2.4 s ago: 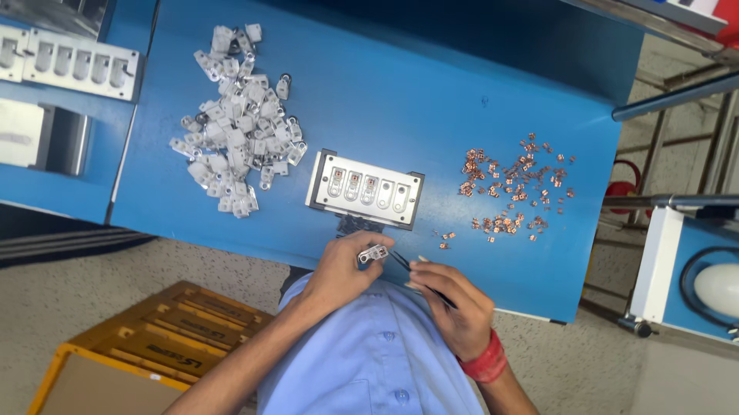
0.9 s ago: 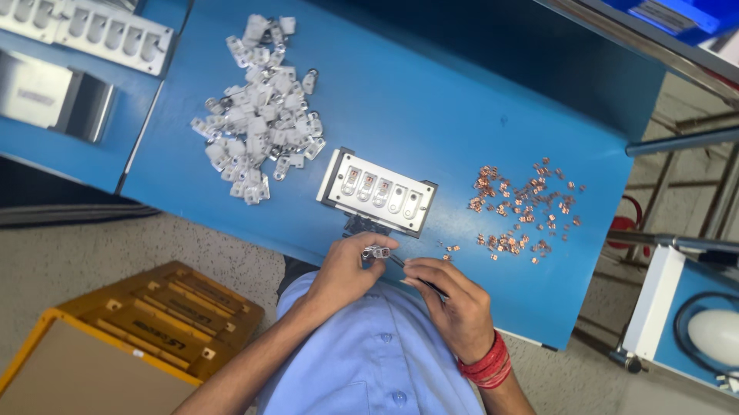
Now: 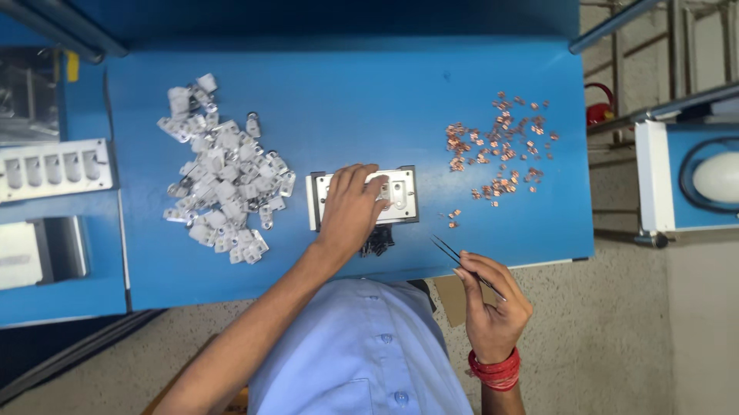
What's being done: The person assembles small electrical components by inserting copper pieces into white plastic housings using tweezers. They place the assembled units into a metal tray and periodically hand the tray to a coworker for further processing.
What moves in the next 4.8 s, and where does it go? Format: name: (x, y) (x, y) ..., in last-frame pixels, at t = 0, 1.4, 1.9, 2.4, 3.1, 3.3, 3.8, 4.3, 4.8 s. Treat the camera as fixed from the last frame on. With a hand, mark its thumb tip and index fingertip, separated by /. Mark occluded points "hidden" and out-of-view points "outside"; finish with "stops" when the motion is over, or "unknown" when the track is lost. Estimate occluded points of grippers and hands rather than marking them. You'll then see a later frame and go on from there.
black tweezers: (468, 266) (429, 242) (377, 292) (384, 330) (403, 278) (413, 264) (404, 258) (348, 279) (272, 329)
white plastic housing: (383, 194) (343, 210) stops
white plastic housing: hidden hidden hidden hidden hidden hidden (323, 251) (296, 291) (241, 287)
left hand: (387, 201)/(384, 173) (307, 244)/(288, 237) (289, 258)/(284, 245) (342, 277)/(343, 270) (371, 272)/(371, 270) (279, 240)/(268, 237) (334, 254)/(319, 242) (293, 298)/(300, 268) (247, 292)/(256, 272)
right hand: (462, 268)/(466, 258) (414, 250)/(410, 238) (357, 287)/(363, 278) (365, 321)/(374, 313) (397, 281)/(386, 263) (403, 279)/(397, 265) (381, 280)/(383, 262) (317, 291)/(330, 280) (268, 326)/(265, 321)

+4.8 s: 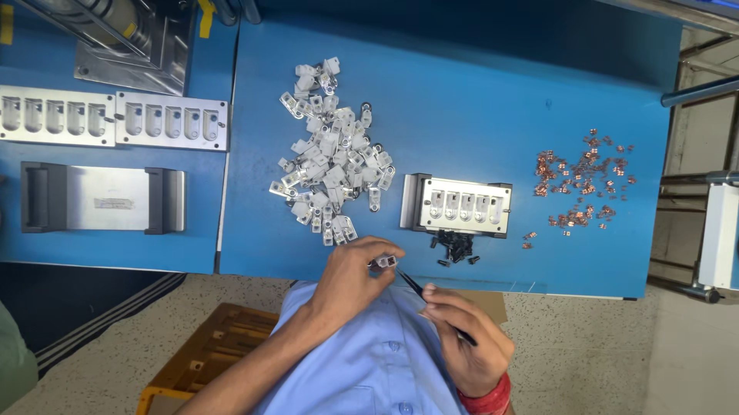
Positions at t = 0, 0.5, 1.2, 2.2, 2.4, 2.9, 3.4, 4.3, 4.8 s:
black tweezers: (436, 308) (478, 292) (602, 301) (533, 215) (582, 213) (449, 204) (473, 274) (595, 281) (555, 237)
five-slot metal tray: (465, 207) (465, 207) (465, 207) (461, 201) (464, 185) (107, 151) (135, 139) hidden hidden
five-slot metal tray: (172, 122) (172, 122) (172, 122) (172, 122) (172, 122) (172, 122) (226, 100) (449, 190) (439, 203)
white plastic housing: (480, 207) (480, 207) (480, 207) (476, 203) (480, 195) (128, 151) hidden hidden hidden
white plastic housing: (385, 262) (420, 263) (517, 274) (495, 206) (498, 205) (145, 152) hidden hidden hidden
left hand: (392, 268)/(401, 251) (427, 273)/(439, 250) (524, 281)/(529, 258) (462, 212)/(458, 208) (428, 200)/(424, 185) (84, 166)/(98, 157) (257, 121)/(249, 70) (494, 222)/(512, 161) (495, 258)/(491, 241)
right hand: (428, 304)/(433, 299) (470, 296)/(476, 289) (591, 305)/(599, 298) (508, 219)/(533, 193) (553, 212)/(565, 198) (439, 204)/(446, 178) (457, 271)/(470, 241) (583, 278)/(578, 263) (542, 245)/(549, 232)

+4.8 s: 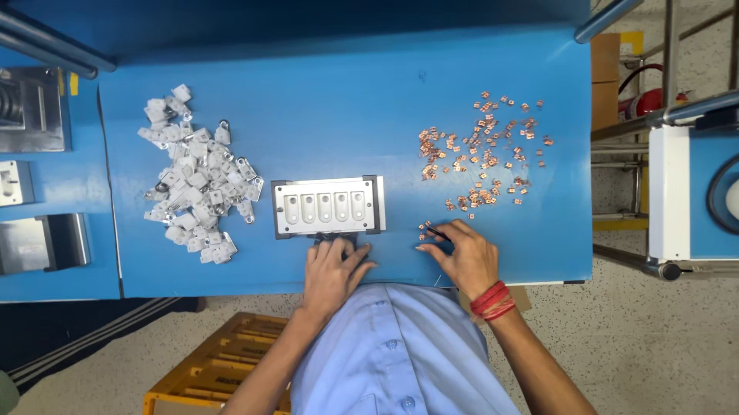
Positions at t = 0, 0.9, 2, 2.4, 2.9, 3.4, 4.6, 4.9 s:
black tweezers: (440, 235) (403, 267) (312, 301) (315, 309) (278, 312) (315, 315) (327, 347) (310, 387)
white plastic housing: hidden hidden hidden hidden (244, 308) (285, 312) (253, 231) (253, 229)
left hand: (372, 269)/(366, 251) (290, 277)/(299, 272) (314, 300)/(312, 279) (191, 253)/(171, 250) (221, 322)/(226, 304) (276, 328)/(283, 304) (241, 248)/(236, 222) (256, 248)/(258, 220)
right hand: (424, 247)/(434, 231) (382, 261)/(390, 250) (298, 324)/(298, 302) (291, 328)/(304, 318) (243, 319)/(262, 317) (289, 321)/(301, 312) (325, 347)/(326, 338) (306, 384)/(314, 371)

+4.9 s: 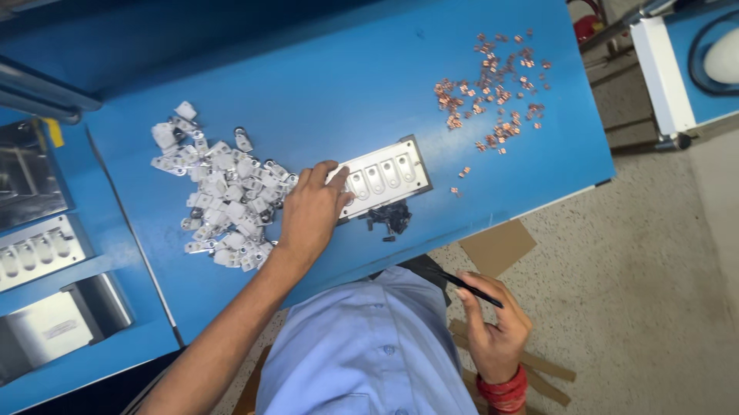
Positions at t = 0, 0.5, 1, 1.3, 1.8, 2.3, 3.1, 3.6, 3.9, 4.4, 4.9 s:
black tweezers: (470, 288) (476, 222) (464, 197) (460, 190) (411, 244) (353, 272) (466, 224) (465, 211) (434, 230) (396, 270) (382, 257)
white plastic housing: hidden hidden hidden hidden hidden (253, 247) (403, 222) (406, 223) (380, 232) (347, 244) (344, 242)
left hand: (351, 199)/(345, 171) (348, 203)/(334, 169) (387, 238)/(372, 227) (387, 238)/(373, 237) (383, 242)/(386, 232) (275, 256)/(259, 237) (412, 224)/(411, 204) (419, 227)/(414, 202) (384, 241)/(387, 214) (344, 255)/(360, 232) (346, 255)/(362, 231)
right hand: (464, 288)/(469, 274) (460, 220)/(462, 208) (447, 209)/(453, 195) (443, 207)/(448, 187) (402, 248)/(391, 232) (336, 283)/(340, 267) (458, 230)/(457, 223) (461, 223)/(455, 216) (426, 239)/(417, 231) (381, 274)/(376, 260) (370, 261)/(366, 247)

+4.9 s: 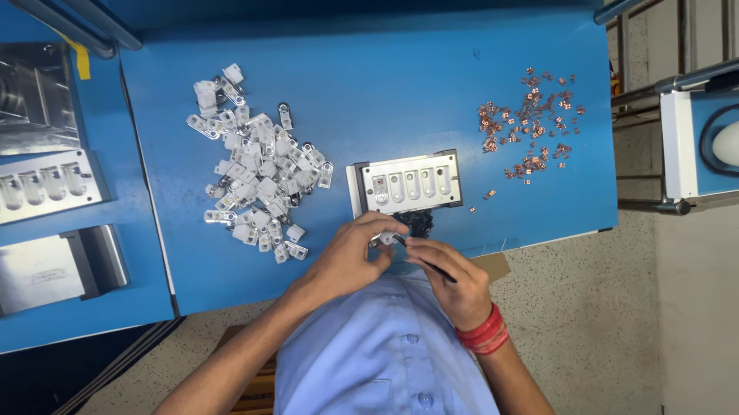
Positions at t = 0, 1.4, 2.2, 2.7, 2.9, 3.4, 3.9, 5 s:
black tweezers: (427, 261) (464, 226) (338, 284) (387, 274) (429, 258) (529, 247) (539, 209) (476, 224)
white plastic housing: (385, 239) (364, 193) stops
white plastic housing: hidden hidden hidden (364, 274) (391, 263) (449, 244) (385, 179) (372, 192)
left hand: (386, 252)/(406, 232) (396, 242)/(391, 231) (315, 282)/(312, 269) (356, 283)/(351, 265) (394, 271)/(397, 252) (473, 249)/(471, 228) (415, 190)/(403, 172) (391, 270)/(388, 255)
right hand: (414, 262)/(414, 248) (450, 234)/(439, 226) (335, 293)/(330, 275) (361, 281)/(373, 271) (408, 263)/(412, 253) (519, 259)/(521, 248) (533, 216)/(533, 205) (461, 229)/(469, 214)

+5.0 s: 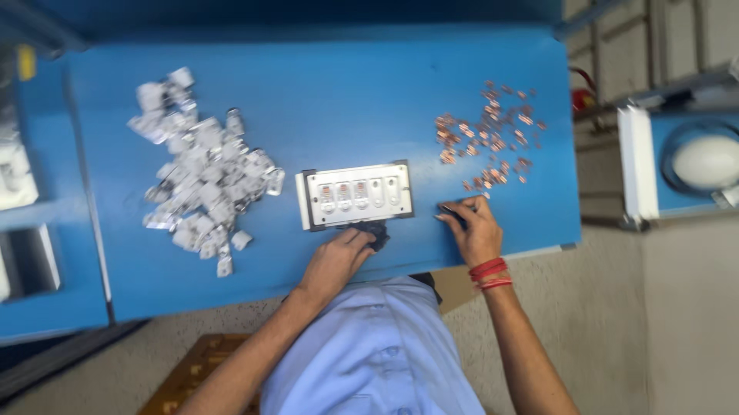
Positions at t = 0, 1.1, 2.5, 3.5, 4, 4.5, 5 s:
black tweezers: (455, 214) (395, 245) (465, 240) (463, 296) (462, 219) (438, 243) (320, 271)
white plastic housing: hidden (206, 237) (407, 236) (368, 182) stops
left hand: (372, 255)/(370, 242) (236, 244)/(225, 225) (420, 242)/(420, 218) (389, 244)/(388, 224) (377, 237)/(369, 227) (400, 242)/(403, 226) (290, 268)/(279, 240)
right hand: (441, 219)/(448, 205) (378, 257)/(379, 246) (465, 246)/(462, 241) (451, 288)/(448, 276) (442, 221)/(451, 205) (426, 248)/(417, 234) (314, 278)/(312, 264)

